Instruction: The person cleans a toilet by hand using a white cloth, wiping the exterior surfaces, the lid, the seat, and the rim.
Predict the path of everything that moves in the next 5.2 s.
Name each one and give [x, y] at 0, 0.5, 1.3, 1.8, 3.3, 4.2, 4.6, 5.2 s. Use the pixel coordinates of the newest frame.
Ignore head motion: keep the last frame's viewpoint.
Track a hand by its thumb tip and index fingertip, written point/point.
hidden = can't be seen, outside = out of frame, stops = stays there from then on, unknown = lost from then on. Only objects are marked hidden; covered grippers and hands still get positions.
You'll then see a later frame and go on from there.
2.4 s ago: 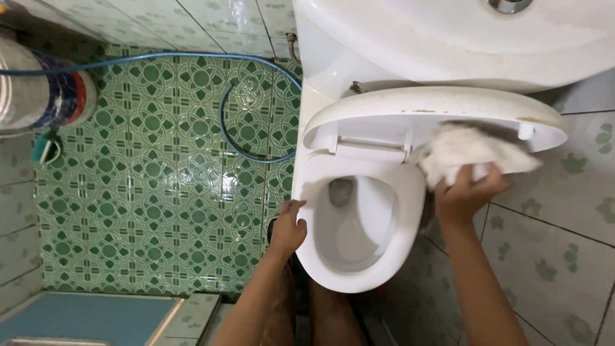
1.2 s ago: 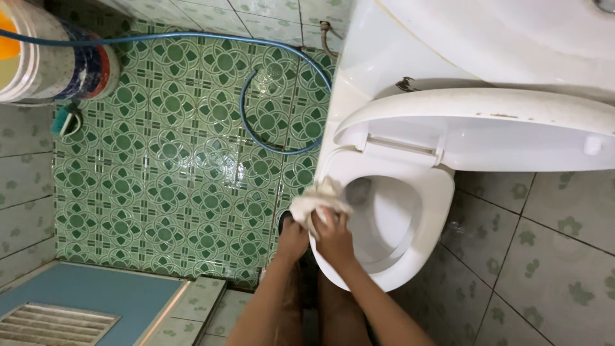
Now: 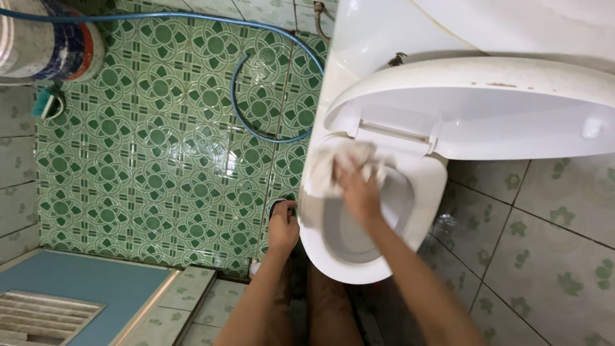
white cloth: [344, 165] [433, 169] [397, 254] [351, 267] [317, 206] [434, 171] [428, 200] [358, 264]
left hand: [290, 215]/[293, 202] [320, 219]/[321, 186] [320, 218]/[315, 181] [300, 225]/[308, 209] [288, 205]/[291, 195] [313, 211]/[314, 183] [315, 209]/[312, 180] [309, 204]/[316, 178]
right hand: [344, 182]/[337, 166] [433, 191]/[427, 175] [395, 272]/[398, 258] [345, 292]/[349, 269] [319, 229]/[314, 211] [428, 187]/[431, 170] [428, 220]/[427, 200] [360, 290]/[356, 263]

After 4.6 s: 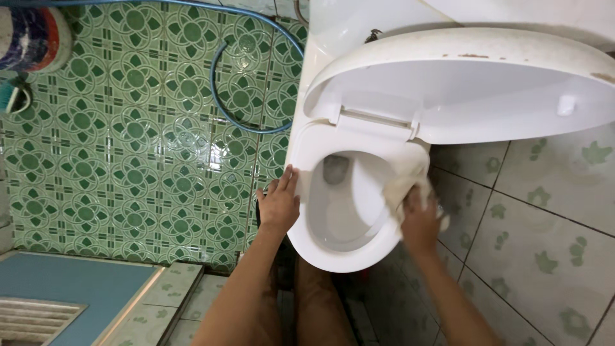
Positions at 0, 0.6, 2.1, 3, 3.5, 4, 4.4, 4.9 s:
white cloth: [409, 190] [341, 256] [327, 132] [287, 172] [305, 207] [277, 239] [288, 285] [304, 290]
white toilet lid: [461, 86] [461, 86] [461, 86] [461, 86] [463, 163] [392, 263] [369, 250] [363, 242]
left hand: [297, 200]/[294, 170] [291, 195]/[298, 168] [274, 201]/[277, 196] [286, 180]/[273, 165] [289, 215]/[276, 187] [263, 243]/[253, 221] [276, 284]/[266, 260] [295, 289]/[284, 265]
right hand: [409, 210]/[408, 190] [343, 281]/[339, 255] [305, 138]/[308, 122] [297, 175]/[293, 156] [488, 180]/[510, 136] outside [322, 334]/[334, 311] [317, 313]/[333, 284]

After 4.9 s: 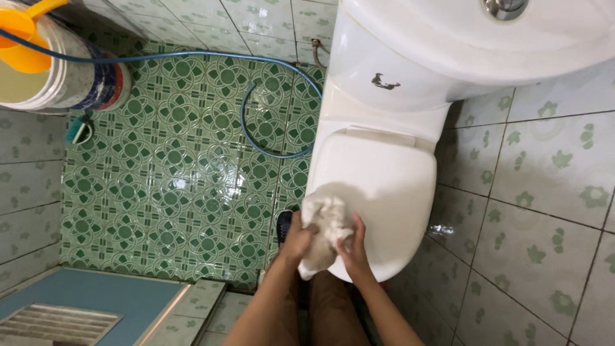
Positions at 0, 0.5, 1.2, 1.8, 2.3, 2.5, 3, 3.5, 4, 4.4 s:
white cloth: [325, 227] [379, 195] [395, 226] [424, 162] [391, 146] [411, 143] [393, 142] [364, 165] [342, 163] [368, 128]
left hand: [318, 225]/[307, 211] [303, 215]/[307, 213] [330, 226]/[315, 189] [335, 226]/[317, 183] [333, 222]/[317, 181] [337, 223]/[319, 182] [340, 225]/[326, 183] [338, 227]/[302, 208] [339, 230]/[302, 211] [323, 226]/[297, 213]
right hand: [336, 244]/[349, 221] [366, 212]/[377, 199] [388, 242]/[395, 230] [411, 134]/[412, 130] [375, 125]/[372, 117] [413, 129]/[411, 122] [344, 127]/[345, 118] [317, 176]/[314, 169] [315, 201]/[309, 201] [330, 147]/[327, 144]

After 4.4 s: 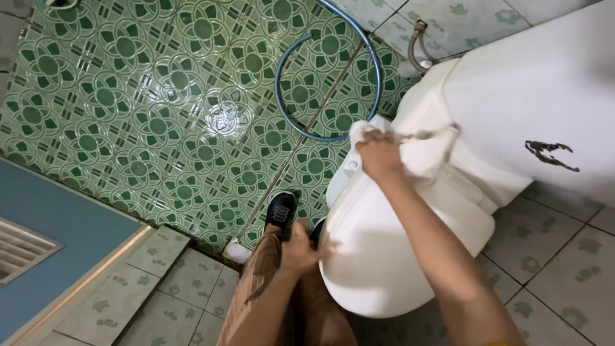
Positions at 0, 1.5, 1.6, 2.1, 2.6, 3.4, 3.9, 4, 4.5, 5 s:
white cloth: [415, 152] [419, 59] [439, 53] [393, 103] [392, 120] [399, 116] [432, 164] [438, 166] [451, 210] [447, 188]
left hand: [333, 248]/[303, 220] [331, 216]/[324, 209] [335, 220]/[326, 209] [342, 225]/[329, 205] [341, 221]/[323, 202] [344, 218]/[321, 195] [342, 209]/[328, 179] [350, 210]/[341, 176] [359, 227]/[370, 182] [349, 228]/[361, 181]
right hand: [363, 156]/[359, 152] [402, 80]/[418, 63] [420, 62]/[439, 46] [376, 120]/[388, 99] [404, 145]/[403, 127] [397, 135]/[398, 125] [444, 187]/[443, 171] [446, 186]/[446, 171] [467, 206]/[471, 192] [453, 184]/[470, 168]

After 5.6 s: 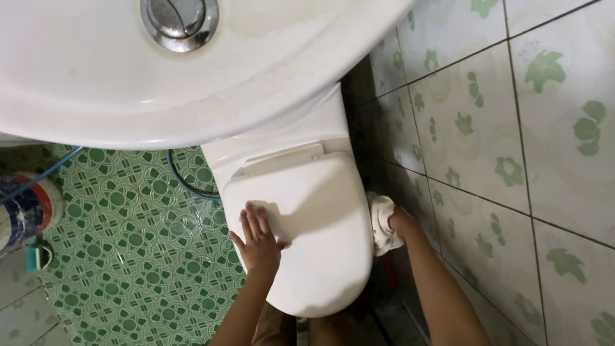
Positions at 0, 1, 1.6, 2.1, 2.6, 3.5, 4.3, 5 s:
white cloth: [382, 223] [351, 313] [357, 186] [303, 201] [257, 133] [208, 114] [171, 139] [146, 97]
left hand: [290, 245]/[259, 208] [283, 248]/[252, 209] [283, 250]/[252, 211] [264, 246]/[244, 222] [254, 253]/[245, 227] [247, 254]/[246, 224] [194, 199]/[188, 179] [168, 105]/[125, 106]
right hand: [375, 196]/[374, 182] [364, 260]/[359, 259] [324, 179]/[316, 164] [279, 222]/[262, 213] [256, 151]/[244, 141] [192, 133]/[184, 124] [199, 162]/[166, 154] outside

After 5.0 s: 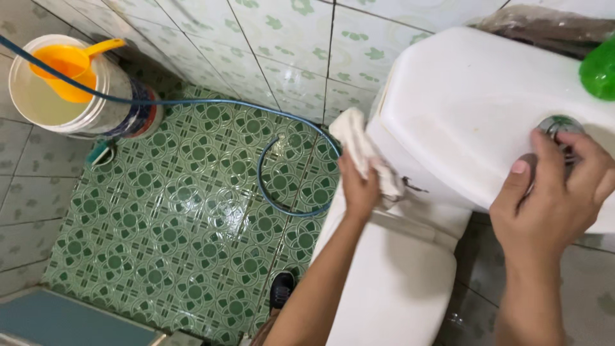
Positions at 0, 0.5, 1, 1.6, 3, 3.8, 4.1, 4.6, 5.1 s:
white cloth: [363, 149] [421, 185] [365, 179] [370, 110] [441, 263] [393, 216] [488, 248] [491, 239] outside
left hand: [372, 163]/[345, 143] [439, 198]/[402, 170] [356, 163]/[349, 147] [369, 96]/[373, 87] [417, 207]/[417, 200] [501, 168]/[512, 125] [495, 164]/[511, 123] [494, 169]/[515, 126] [503, 164]/[521, 120]
right hand: [527, 179]/[530, 157] [518, 161]/[527, 145] [518, 165]/[526, 144] [525, 167]/[533, 145] [473, 268]/[475, 261] [445, 222]/[432, 217] [513, 265]/[505, 239] [486, 224]/[477, 220] outside

